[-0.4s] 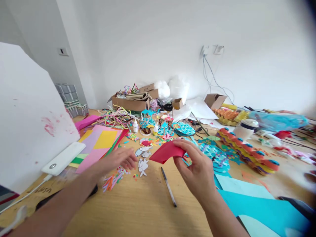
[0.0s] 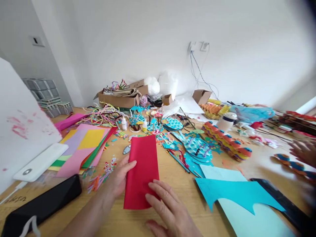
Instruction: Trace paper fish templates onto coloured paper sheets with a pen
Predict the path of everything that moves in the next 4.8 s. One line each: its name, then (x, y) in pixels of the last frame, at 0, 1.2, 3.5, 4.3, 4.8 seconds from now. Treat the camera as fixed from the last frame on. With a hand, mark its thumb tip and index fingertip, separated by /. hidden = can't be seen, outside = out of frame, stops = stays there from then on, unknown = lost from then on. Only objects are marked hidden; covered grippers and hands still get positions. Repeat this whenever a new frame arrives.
red paper sheet: (142, 171) (146, 178) (154, 181) (161, 189) (165, 186)
left hand: (139, 162)/(141, 152) (142, 167)/(141, 159) (139, 171)/(142, 167) (140, 186)/(146, 172) (154, 198)/(162, 184)
right hand: (154, 216)/(148, 196) (154, 181)/(148, 183) (175, 187)/(173, 182) (185, 198)/(181, 190) (186, 197)/(180, 186)

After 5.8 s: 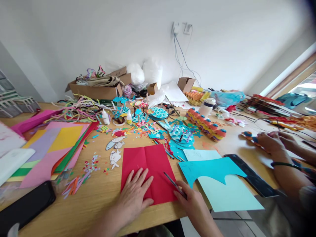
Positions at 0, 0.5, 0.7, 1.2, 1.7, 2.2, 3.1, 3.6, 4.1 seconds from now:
pen: (174, 184) (176, 185) (175, 165) (158, 140) (156, 142) (144, 157) (146, 156) (146, 157) (148, 156)
white paper fish template: (114, 157) (114, 157) (114, 157) (114, 157) (114, 157) (114, 157) (116, 156) (112, 149) (141, 192)
right hand: (175, 190)/(172, 185) (178, 188)/(175, 188) (173, 166)/(168, 167) (161, 144)/(159, 146) (160, 149)/(155, 146) (149, 161)/(144, 162) stops

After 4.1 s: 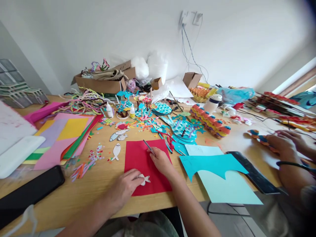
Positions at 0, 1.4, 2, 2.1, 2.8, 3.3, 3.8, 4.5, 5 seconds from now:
pen: (150, 148) (140, 176) (139, 177) (138, 177) (138, 178) (138, 180) (150, 168) (142, 176) (144, 176)
white paper fish template: (142, 180) (136, 184) (134, 186) stops
left hand: (140, 181)/(146, 183) (124, 190)/(132, 184) (125, 192)/(133, 188) (125, 192)/(133, 187) (124, 192)/(132, 185) (125, 191)/(132, 187) (127, 189)/(132, 189) (128, 184)/(132, 187) (128, 185)/(135, 185)
right hand: (152, 153)/(147, 153) (144, 182)/(143, 184) (142, 184)/(141, 186) (142, 185)/(140, 185) (143, 184)/(141, 187) (142, 184)/(140, 187) (151, 174)/(147, 174) (142, 180)/(141, 187) (142, 179)/(142, 186)

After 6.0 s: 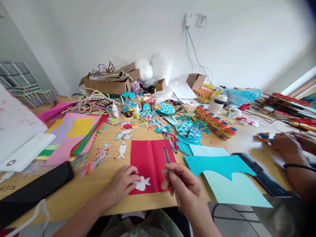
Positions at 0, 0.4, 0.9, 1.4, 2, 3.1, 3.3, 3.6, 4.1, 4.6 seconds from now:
pen: (170, 168) (182, 182) (159, 193) (153, 188) (151, 190) (153, 191) (156, 192) (159, 193) (163, 193) (164, 194)
left hand: (136, 182)/(141, 182) (136, 182)/(141, 182) (137, 178)/(141, 183) (137, 176)/(139, 185) (137, 176)/(137, 186) (135, 179)/(138, 185) (136, 180)/(140, 184) (135, 180)/(141, 183) (135, 179)/(141, 183) (139, 183)/(144, 190)
right hand: (171, 174)/(166, 166) (172, 179)/(171, 174) (147, 190)/(144, 192) (143, 188)/(140, 190) (141, 187)/(137, 189) (143, 189)/(139, 192) (145, 190)/(142, 193) (149, 192)/(146, 195) (152, 192)/(150, 195) (153, 194)/(150, 195)

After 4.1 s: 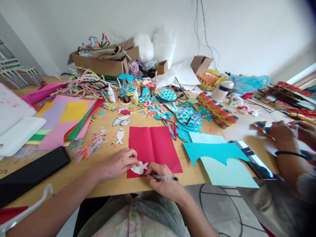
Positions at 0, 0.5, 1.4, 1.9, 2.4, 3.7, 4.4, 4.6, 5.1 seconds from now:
pen: (161, 177) (162, 178) (162, 169) (162, 169) (162, 169) (165, 171) (168, 171) (167, 171) (165, 170)
left hand: (133, 164)/(139, 168) (137, 168)/(142, 174) (137, 170)/(141, 175) (138, 169)/(143, 174) (137, 169)/(143, 173) (137, 168)/(146, 171) stops
right hand: (151, 176)/(148, 179) (151, 178)/(148, 179) (152, 170)/(151, 173) (152, 169)/(149, 170) (152, 169)/(150, 171) (155, 171)/(153, 173) (158, 170)/(155, 173) (158, 170)/(155, 172) (156, 168)/(153, 170)

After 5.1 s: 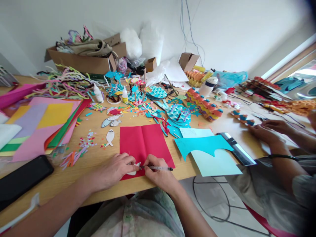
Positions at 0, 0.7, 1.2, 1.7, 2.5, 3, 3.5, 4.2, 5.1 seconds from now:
pen: (157, 168) (157, 166) (157, 165) (157, 165) (154, 165) (151, 168) (152, 168) (149, 165) (145, 164)
left hand: (131, 170)/(139, 172) (128, 168)/(140, 169) (127, 168)/(140, 169) (126, 168)/(140, 169) (128, 169)/(140, 169) (130, 173)/(140, 171) (131, 174)/(139, 171) (130, 174)/(138, 172) (126, 179)/(135, 172)
right hand: (148, 167)/(145, 169) (147, 166)/(145, 168) (148, 164)/(146, 166) (148, 164)/(147, 165) (144, 165)/(142, 167) (143, 166)/(140, 168) (144, 167)/(140, 168) (141, 163)/(137, 165) (138, 163)/(135, 164)

